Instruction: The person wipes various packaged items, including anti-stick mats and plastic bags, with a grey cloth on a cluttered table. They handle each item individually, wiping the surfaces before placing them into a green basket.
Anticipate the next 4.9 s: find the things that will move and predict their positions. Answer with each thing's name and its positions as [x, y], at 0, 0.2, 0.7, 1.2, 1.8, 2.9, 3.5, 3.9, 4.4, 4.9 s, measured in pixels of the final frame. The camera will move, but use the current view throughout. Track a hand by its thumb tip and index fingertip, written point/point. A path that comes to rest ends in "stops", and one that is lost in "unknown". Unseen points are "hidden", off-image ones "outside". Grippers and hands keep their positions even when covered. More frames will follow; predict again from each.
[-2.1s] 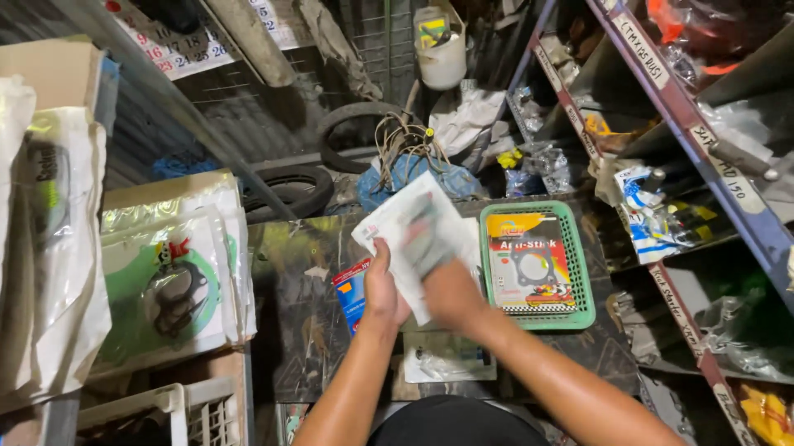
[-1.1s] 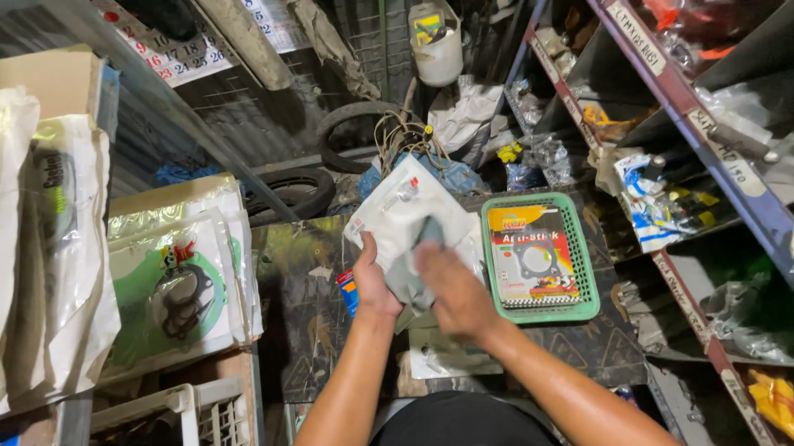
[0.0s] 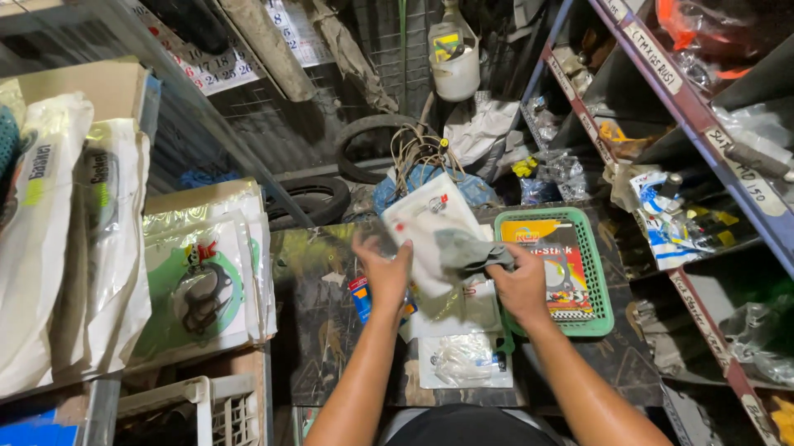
grey cloth: [471, 254] [450, 278] [519, 236] [444, 223] [462, 243] [448, 229] [427, 229] [451, 222] [455, 236] [505, 265]
white packet with green gasket: [434, 235] [447, 231] [417, 230] [444, 253] [444, 243] [444, 248] [439, 231] [433, 233] [426, 234] [443, 263]
left hand: [414, 246]/[361, 232] [431, 242]/[424, 220] [401, 238]/[405, 243] [440, 266]/[443, 251] [433, 272]/[435, 250] [438, 282]/[437, 240] [390, 246]/[408, 244] [394, 242]/[410, 231] [386, 240]/[404, 234] [408, 250]/[416, 249]
right hand: [488, 268]/[485, 253] [458, 288]/[455, 269] [542, 265]/[531, 228] [470, 239]/[464, 207] [477, 236]/[487, 220] [460, 246]/[441, 230] [437, 270]/[409, 247] [459, 264]/[445, 234] [459, 276]/[444, 253] [509, 249]/[491, 244]

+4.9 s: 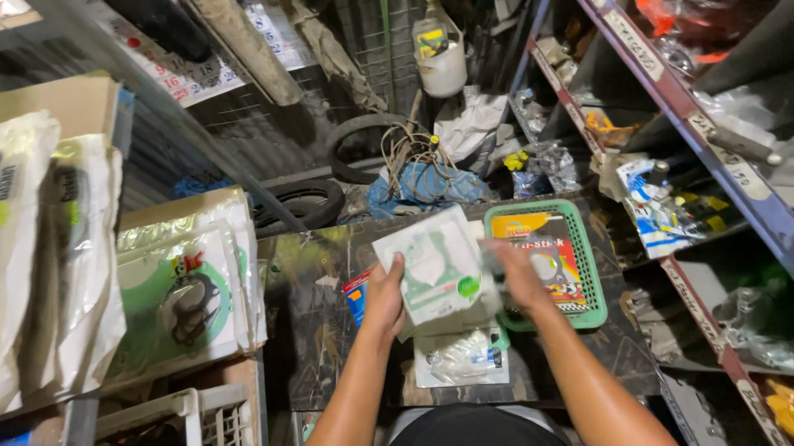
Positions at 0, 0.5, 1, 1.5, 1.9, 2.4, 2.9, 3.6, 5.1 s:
grey cloth: [494, 264] [563, 287] [542, 282] [449, 313] [416, 317] [431, 309] [487, 251] [430, 260] [423, 259]
white packet with green gasket: [433, 265] [516, 287] [535, 261] [532, 253] stops
blue and red Takasago packet: [357, 295] [357, 295] [357, 295] [374, 304] [385, 304] [401, 283] [427, 263] [436, 255] [452, 232]
left hand: [396, 254]/[404, 253] [483, 288]/[471, 280] [477, 302]/[472, 292] [396, 333]/[383, 327] [370, 322]/[374, 327] [381, 298]/[372, 292] [409, 264]/[413, 261] [414, 259]/[433, 259] [410, 242]/[429, 231]
right hand: [498, 248]/[479, 243] [549, 279]/[557, 270] [549, 276]/[545, 264] [453, 309]/[443, 288] [411, 313]/[416, 296] [428, 292]/[428, 289] [499, 244]/[498, 229] [436, 267]/[421, 244] [428, 271]/[410, 238]

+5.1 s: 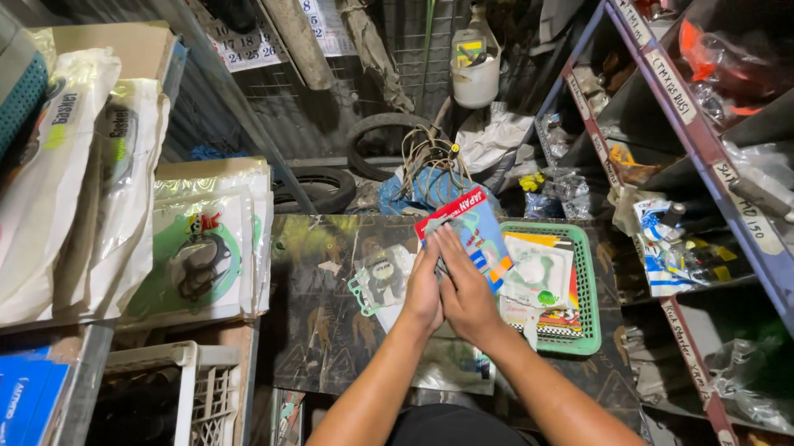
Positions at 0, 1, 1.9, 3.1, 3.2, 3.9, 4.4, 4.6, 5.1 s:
grey cloth: [439, 258] [436, 253] [468, 267] [486, 224] [455, 229] [470, 240] [536, 253] [530, 270] [549, 290]
blue and red Takasago packet: [469, 238] [461, 225] [455, 209] [460, 220] [470, 222] [480, 224] [514, 257] [532, 269] [548, 280]
left hand: [428, 239]/[448, 232] [413, 224]/[437, 226] [444, 228]/[459, 214] [437, 236]/[467, 225] [438, 235]/[470, 228] [448, 236]/[480, 230] [496, 262]/[518, 259] [513, 267]/[527, 267] [529, 304]/[505, 285]
right hand: [441, 271]/[431, 235] [441, 284]/[430, 252] [470, 278]/[455, 252] [484, 243]/[485, 209] [451, 268]/[448, 232] [463, 270]/[460, 232] [533, 271]/[538, 243] [525, 297]/[523, 267] [550, 308]/[542, 287]

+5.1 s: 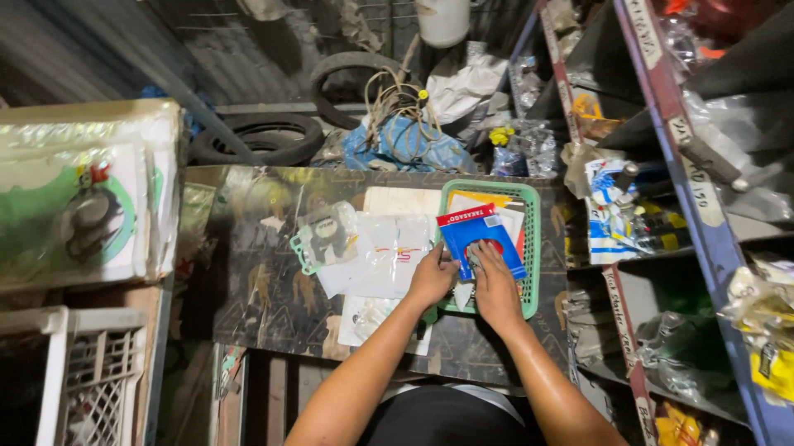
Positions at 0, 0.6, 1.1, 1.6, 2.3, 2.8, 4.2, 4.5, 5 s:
grey cloth: [478, 251] [392, 269] [345, 241] [351, 247] [336, 233] [347, 216] [368, 208] [363, 222] [354, 216]
clear bag with black gasket: [329, 234] [329, 234] [334, 236] [333, 242] [361, 198] [350, 189] [385, 216] [380, 221] [366, 217]
left hand: [460, 265]/[441, 246] [366, 280]/[365, 273] [318, 256]/[306, 251] [323, 249]/[321, 240] [333, 209]/[356, 205] [324, 201]/[357, 188] [383, 265]/[398, 250] [380, 266]/[397, 258] [375, 257]/[392, 246]
right hand: [477, 270]/[471, 249] [399, 266]/[390, 251] [346, 244]/[347, 225] [351, 252]/[345, 237] [332, 257]/[332, 216] [357, 223]/[359, 189] [361, 218]/[372, 173] [363, 228]/[363, 185] [362, 227]/[367, 186]

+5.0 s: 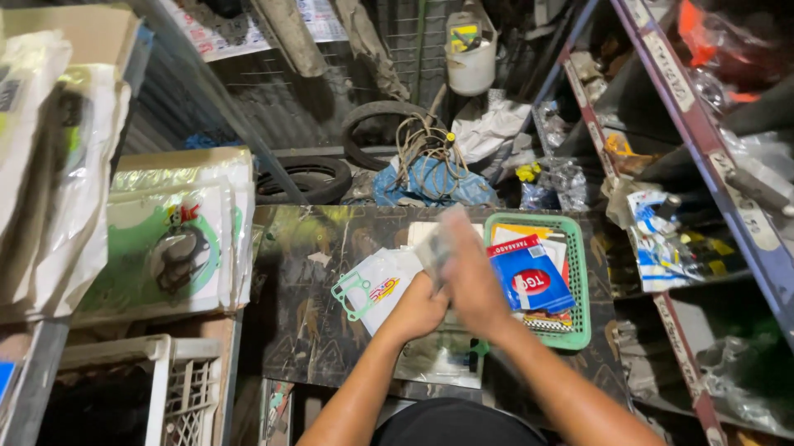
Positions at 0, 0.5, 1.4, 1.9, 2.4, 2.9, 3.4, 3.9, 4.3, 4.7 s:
grey cloth: [439, 251] [457, 230] [375, 259] [410, 279] [427, 277] [422, 256] hidden hidden hidden [499, 284]
clear bag with black gasket: [432, 251] [422, 250] [389, 215] [420, 235] [427, 239] [419, 227] [418, 218] [430, 221] [449, 219] [497, 244]
left hand: [449, 290]/[466, 280] [414, 254]/[390, 222] [385, 228]/[399, 216] [408, 247]/[427, 237] [416, 242]/[450, 229] [399, 227]/[437, 216] [396, 236]/[420, 218] [408, 233]/[423, 228] [426, 231]/[440, 222] [476, 250]/[488, 242]
right hand: [451, 263]/[448, 223] [456, 236]/[449, 235] [370, 273]/[374, 231] [416, 265]/[412, 231] [430, 271]/[427, 229] [433, 232]/[435, 189] [405, 265]/[413, 211] [410, 297]/[417, 234] [428, 302]/[439, 237] [491, 300]/[497, 250]

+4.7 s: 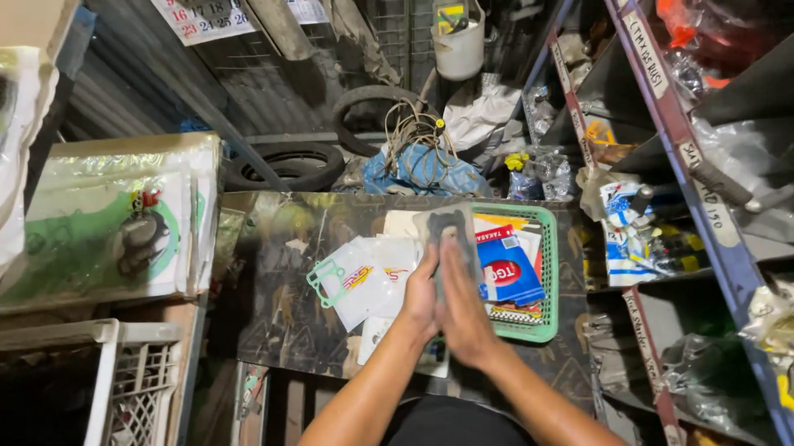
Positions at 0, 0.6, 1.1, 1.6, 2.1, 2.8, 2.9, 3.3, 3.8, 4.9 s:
grey cloth: [440, 282] [532, 250] [544, 275] [564, 272] [581, 266] [559, 285] [553, 286] [523, 284] [509, 281] [363, 283]
clear bag with black gasket: [448, 242] [488, 271] [492, 292] [515, 278] [520, 275] [503, 257] [498, 250] [501, 266] [506, 260] [483, 252]
left hand: [425, 248]/[440, 239] [479, 267]/[465, 253] [465, 270]/[466, 269] [490, 293]/[478, 281] [500, 265]/[486, 253] [479, 264]/[474, 263] [478, 264]/[476, 264] [484, 285]/[485, 289] [494, 273]/[478, 262] [338, 306]/[335, 297]
right hand: [432, 299]/[440, 248] [523, 247]/[517, 249] [541, 261]/[538, 290] [558, 267]/[549, 275] [574, 262]/[579, 245] [566, 276]/[556, 280] [559, 277]/[552, 283] [523, 291]/[525, 277] [515, 294]/[515, 276] [366, 287]/[368, 279]

